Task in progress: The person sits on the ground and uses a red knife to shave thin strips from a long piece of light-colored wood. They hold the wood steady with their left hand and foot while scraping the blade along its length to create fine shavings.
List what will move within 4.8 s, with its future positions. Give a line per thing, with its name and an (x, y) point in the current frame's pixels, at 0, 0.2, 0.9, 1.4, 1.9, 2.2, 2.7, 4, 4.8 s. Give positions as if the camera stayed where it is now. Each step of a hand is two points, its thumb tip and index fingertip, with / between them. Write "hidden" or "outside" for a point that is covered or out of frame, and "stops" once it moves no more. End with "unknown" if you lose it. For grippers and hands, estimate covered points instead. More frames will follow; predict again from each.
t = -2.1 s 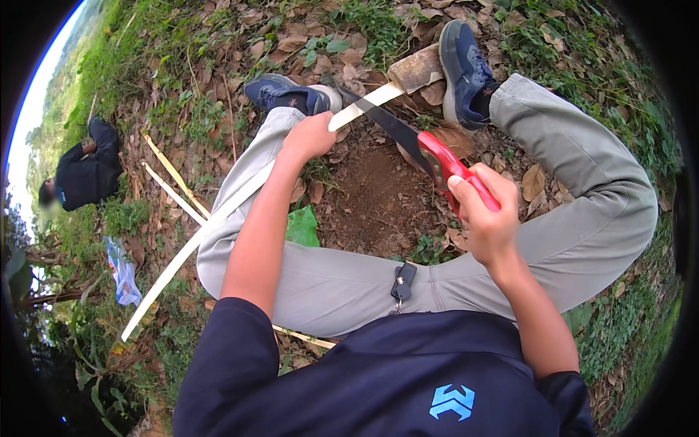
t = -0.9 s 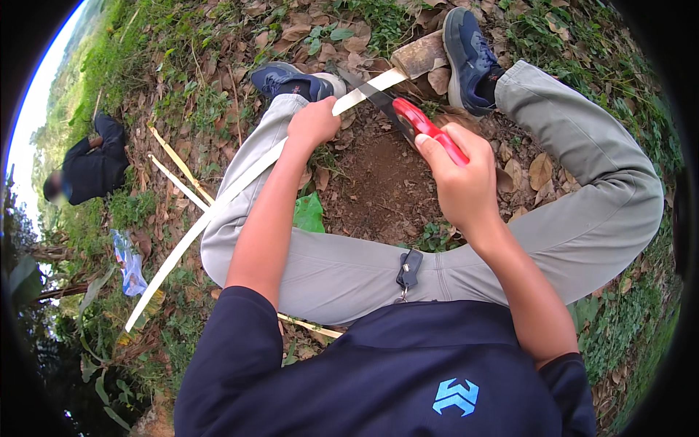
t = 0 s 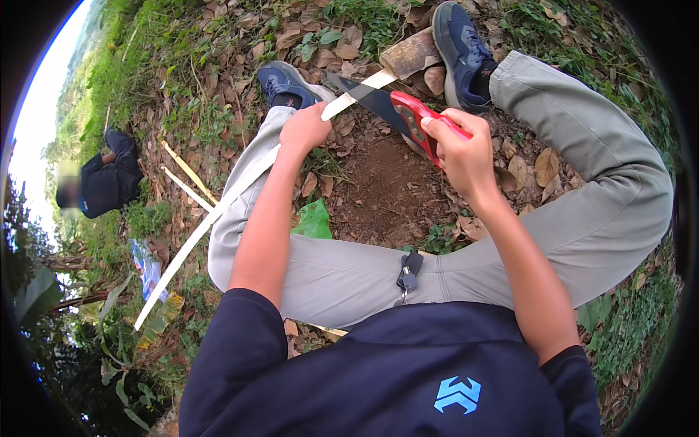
red-handled hand saw: (399, 109) (403, 104) (398, 129) (417, 130) (422, 144) (425, 149) (414, 131) (388, 97) (389, 101)
left hand: (324, 120)/(324, 114) (323, 120)/(323, 114) (326, 118)/(326, 115) (332, 126)/(331, 125) (341, 129)/(341, 128) stops
right hand: (428, 120)/(437, 141) (428, 119)/(437, 141) (423, 167)/(428, 174) (446, 176)/(449, 183) (456, 192)/(463, 203) (466, 194)/(476, 211) (448, 154)/(460, 180) (406, 94)/(423, 122) (426, 116)/(447, 134)

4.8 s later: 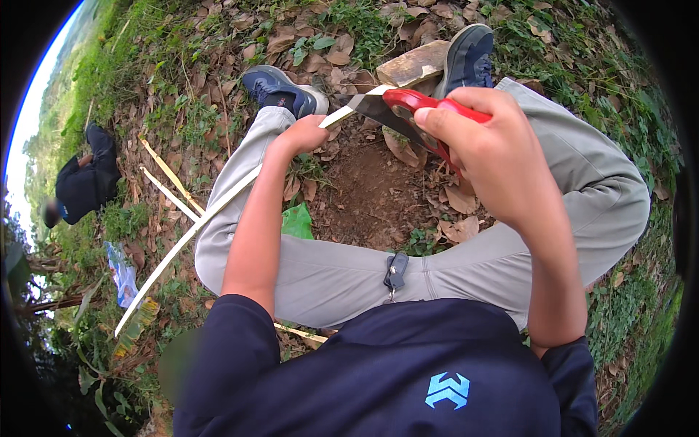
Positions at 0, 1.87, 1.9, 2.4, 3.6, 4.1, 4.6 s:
red-handled hand saw: (395, 107) (414, 133) (415, 137) (419, 149) (375, 107) (385, 123) (394, 130)
long pale wood strip with a thick brown end: (249, 178) (257, 166) stops
left hand: (324, 135)/(326, 133) (327, 127)/(318, 120) stops
right hand: (430, 123)/(446, 140) (447, 170)/(451, 183) (447, 172)/(451, 185) (452, 183)/(458, 199) (399, 128)/(407, 148) (409, 142)/(414, 161) (413, 147)/(415, 166)

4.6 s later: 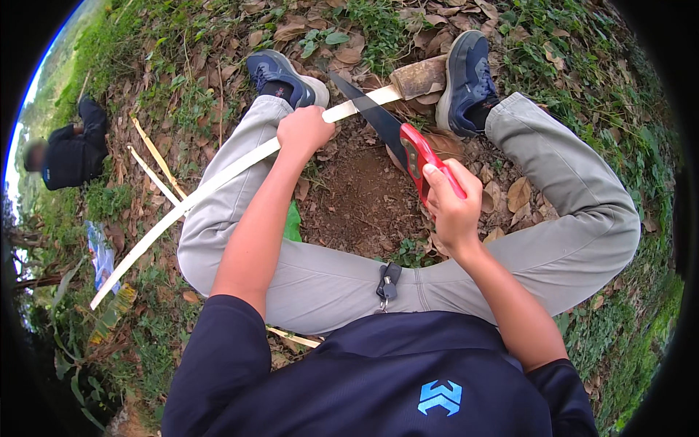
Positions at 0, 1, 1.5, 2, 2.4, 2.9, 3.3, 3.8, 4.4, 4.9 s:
red-handled hand saw: (404, 140) (397, 74) (420, 161) (419, 125) (434, 160) (408, 156) (485, 118) (438, 152) (440, 127) (432, 119)
long pale wood strip with a thick brown end: (252, 158) (253, 164) (253, 163) (253, 161) (254, 164) (252, 163) (254, 142) (252, 148) (249, 161) (250, 157)
left hand: (324, 124)/(320, 121) (331, 126)/(321, 126) (328, 127)/(320, 125) (328, 126)/(322, 123) (329, 125)/(322, 124) (327, 122)/(320, 123) (332, 115)/(319, 107) (341, 120)/(321, 110) (341, 128)/(325, 123) (329, 129)/(319, 122)
right hand: (422, 160)/(421, 179) (421, 115)/(428, 132) (446, 204)/(448, 218) (450, 151)/(450, 173) (466, 185)/(469, 207) (434, 208)/(447, 213) (515, 176)/(509, 190) (459, 205)/(464, 215) (476, 155)/(482, 185) (468, 141)/(473, 167)

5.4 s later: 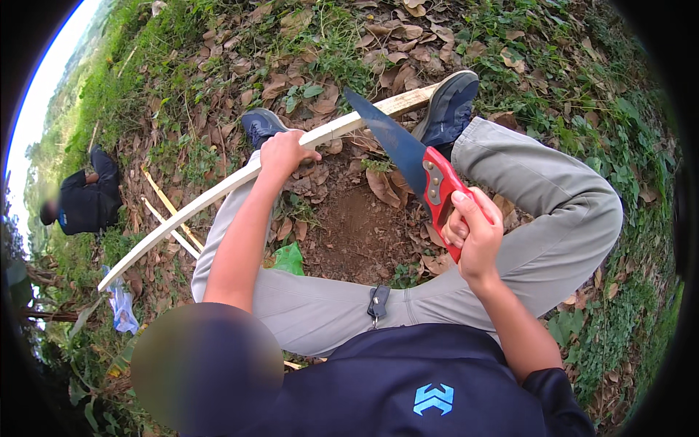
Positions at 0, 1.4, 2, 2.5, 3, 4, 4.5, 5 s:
red-handled hand saw: (427, 166) (375, 141) (393, 136) (355, 123) (454, 111) (373, 171) (357, 153) (381, 166)
long pale wood strip with a thick brown end: (245, 175) (256, 184) (255, 181) (255, 184) (247, 160) (251, 185) stops
left hand: (322, 158)/(301, 144) (321, 154)/(310, 150) (316, 152)/(306, 149) (322, 155)/(308, 154) (305, 138)/(298, 135) (319, 160)/(307, 151) (313, 158)/(311, 153) (311, 158)/(310, 150)
right hand: (459, 194)/(460, 209) (403, 153)/(418, 176) (423, 135)/(428, 152) (374, 141)/(380, 154) (481, 161)/(481, 172) (395, 210)/(406, 221) (382, 170)/(396, 191) (409, 199)/(417, 211)

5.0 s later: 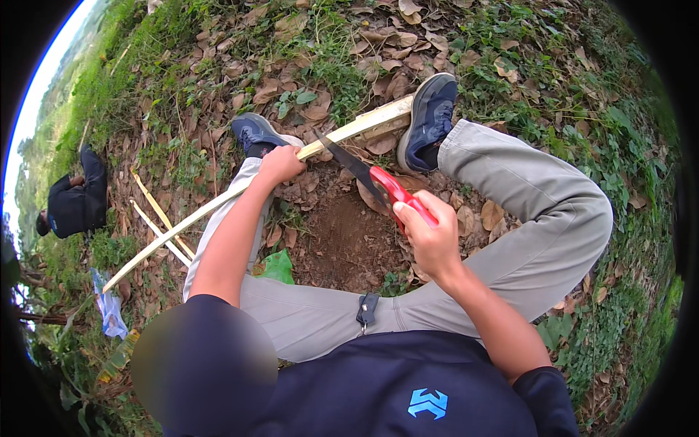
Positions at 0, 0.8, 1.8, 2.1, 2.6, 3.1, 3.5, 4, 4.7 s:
red-handled hand saw: (374, 176) (532, 227) (454, 195) (450, 198) (454, 197) (408, 218) (413, 211) (425, 201) (436, 193)
long pale wood strip with a thick brown end: (239, 189) (209, 128) (221, 146) (226, 147) (219, 171) (226, 178) (224, 177) (232, 178) (241, 173)
left hand: (301, 164)/(300, 157) (301, 114)/(297, 109) (283, 134)/(276, 128) (286, 134)/(283, 128) (288, 145)/(282, 143) (285, 160)/(281, 158) (285, 155)/(280, 153) (293, 158)/(288, 156) (292, 160)/(290, 151)
right hand: (401, 209)/(409, 222) (529, 287)/(525, 290) (471, 269)/(484, 265) (466, 273)/(480, 267) (468, 270)/(477, 267) (434, 293)/(448, 284) (431, 286)/(448, 278) (440, 271)/(451, 268) (454, 257)/(463, 261)

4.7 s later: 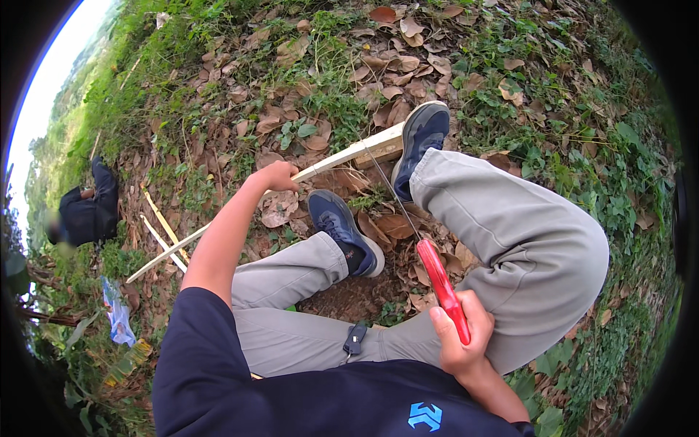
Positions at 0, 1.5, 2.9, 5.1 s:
red-handled hand saw: (423, 244) (394, 222) (386, 236) (375, 220)
long pale wood strip with a thick brown end: (246, 201) (201, 186) (267, 229) (266, 237)
left hand: (295, 190)/(294, 180) (259, 171)/(254, 167) (320, 207)/(318, 201) (318, 211)/(319, 208)
right hand: (436, 307)/(445, 310) (419, 285)/(426, 284) (396, 278)/(401, 288) (391, 249)/(397, 263)

